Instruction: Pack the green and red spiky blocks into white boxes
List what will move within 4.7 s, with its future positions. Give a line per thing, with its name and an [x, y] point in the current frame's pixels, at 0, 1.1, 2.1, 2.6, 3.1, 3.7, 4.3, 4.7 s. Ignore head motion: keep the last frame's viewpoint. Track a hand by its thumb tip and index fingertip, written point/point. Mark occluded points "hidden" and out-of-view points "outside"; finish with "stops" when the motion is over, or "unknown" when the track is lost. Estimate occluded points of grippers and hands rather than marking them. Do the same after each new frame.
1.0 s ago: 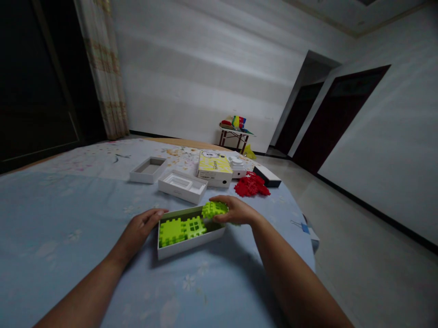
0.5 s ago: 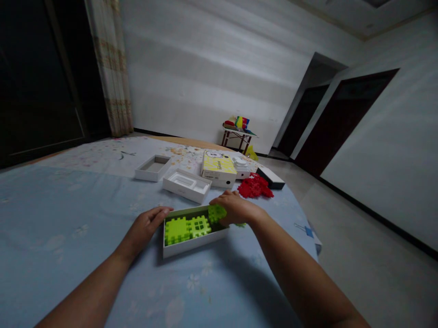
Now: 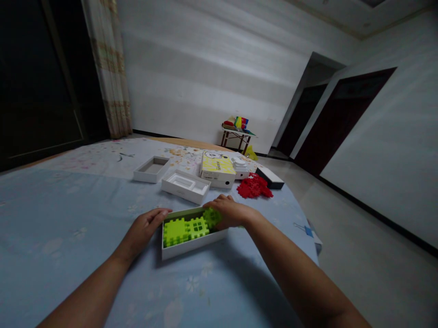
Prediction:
green spiky block: [240, 220] [240, 220] [238, 213] [219, 213] stops
right hand: [217, 230]/[204, 209] [239, 206]/[237, 198] [236, 222]/[236, 204] [222, 224]/[211, 202] [220, 230]/[206, 208] [222, 227]/[208, 208] [215, 225]/[214, 203] [217, 218]/[216, 204]

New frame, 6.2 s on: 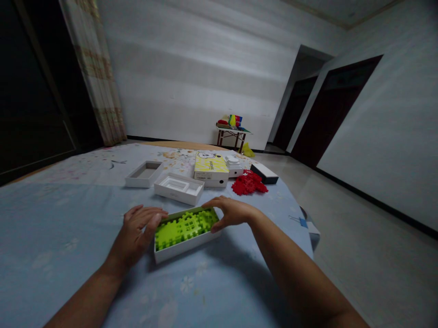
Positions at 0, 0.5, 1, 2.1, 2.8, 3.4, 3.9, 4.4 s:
white box lid with printed text: [144, 174] [144, 174] [144, 174] [144, 174] [144, 174] [144, 174] [148, 174] [132, 185]
left hand: [160, 219]/[168, 220] [151, 213]/[159, 218] [151, 214]/[158, 218] [141, 210]/[153, 216] [142, 210]/[154, 217] [147, 185]/[148, 184] [144, 183]/[140, 174] [142, 197]/[133, 198]
right hand: [212, 233]/[202, 208] [214, 231]/[204, 217] [209, 228]/[202, 216] [196, 200]/[195, 198] [224, 202]/[220, 201] [226, 210]/[222, 210] stops

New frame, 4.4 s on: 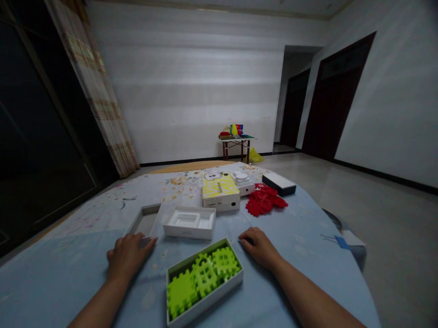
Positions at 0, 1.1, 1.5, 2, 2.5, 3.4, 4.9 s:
white box bottom: [203, 282] [203, 282] [203, 282] [203, 282] [203, 282] [203, 282] [209, 298]
white box lid with printed text: [144, 226] [216, 237] [204, 239] [210, 265] [205, 267] stops
left hand: [154, 239]/[146, 240] [192, 283]/[195, 260] [160, 248]/[176, 231] [181, 285]/[176, 243] [182, 303]/[173, 244] [185, 307]/[168, 245] [186, 308]/[176, 255]
right hand: [243, 241]/[240, 241] [249, 228]/[240, 227] [244, 251]/[235, 220] [258, 280]/[232, 225] [240, 278]/[227, 228] [238, 272]/[228, 228] [232, 281]/[225, 228]

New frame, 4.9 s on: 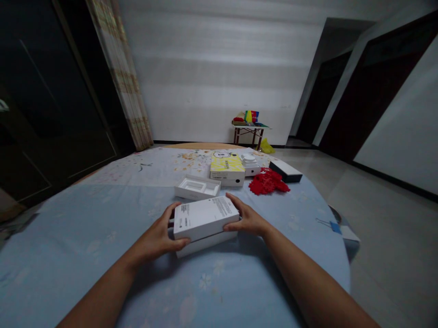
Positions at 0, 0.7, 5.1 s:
pile of red spiky blocks: [268, 182] [268, 182] [262, 217]
right hand: [226, 231]/[226, 194] [227, 235]/[225, 195] [271, 184]/[267, 186]

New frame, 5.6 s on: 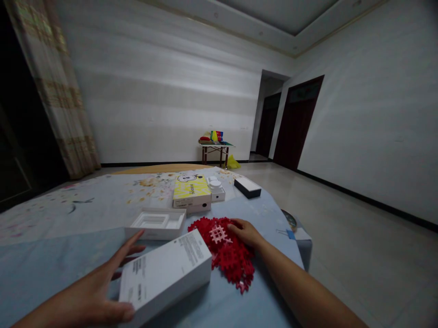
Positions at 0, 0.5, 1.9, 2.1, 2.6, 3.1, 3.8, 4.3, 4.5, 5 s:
white box bottom: [169, 292] [172, 292] [127, 287] [155, 273] [184, 267] [231, 203] [236, 193] stops
white box lid with printed text: [166, 272] [169, 271] [122, 258] [152, 248] [182, 245] [233, 191] [236, 186] stops
shallow white box: [157, 225] [157, 225] [157, 225] [157, 225] [157, 225] [157, 225] [157, 225] [151, 226] [150, 229] [107, 287]
white molded insert tray: [157, 220] [157, 220] [157, 220] [157, 220] [157, 220] [157, 220] [157, 220] [153, 222] [153, 224] [114, 277]
pile of red spiky blocks: [226, 247] [227, 246] [204, 266] stops
left hand: [125, 298]/[135, 234] outside/[128, 248] [94, 298]/[79, 249] [131, 282]/[120, 235] [159, 274]/[156, 224] [159, 224]/[138, 200] [131, 239]/[110, 232] [128, 240]/[114, 232] [119, 240]/[109, 235] [67, 265]/[90, 254]
right hand: [229, 225]/[226, 224] [232, 223]/[232, 218] [202, 229]/[206, 218] [201, 262]/[200, 205] [225, 270]/[213, 210] [248, 210]/[254, 182] [230, 196]/[249, 187] [178, 230]/[180, 205] [170, 243]/[175, 211] [160, 291]/[148, 235]

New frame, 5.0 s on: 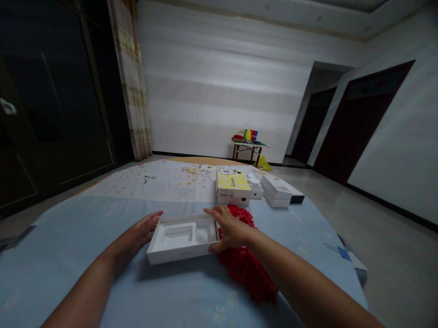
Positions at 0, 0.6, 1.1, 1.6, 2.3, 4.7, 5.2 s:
shallow white box: [183, 239] [191, 233] [193, 226] [181, 226] [183, 227] [190, 236] [188, 235]
white molded insert tray: [183, 234] [188, 232] [215, 189] [269, 222] [289, 218] stops
red spiky block: hidden hidden hidden hidden hidden [263, 232] [266, 222]
left hand: [156, 217]/[164, 214] [174, 252]/[163, 209] [176, 247]/[165, 210] [165, 241]/[155, 213] [167, 243]/[155, 213] [170, 238]/[163, 217] [169, 244]/[163, 216]
right hand: [214, 256]/[204, 210] [192, 230]/[201, 223] [214, 192]/[220, 199] [273, 224]/[279, 225] [259, 226]/[256, 222] [260, 240]/[261, 230] [263, 229]/[262, 217]

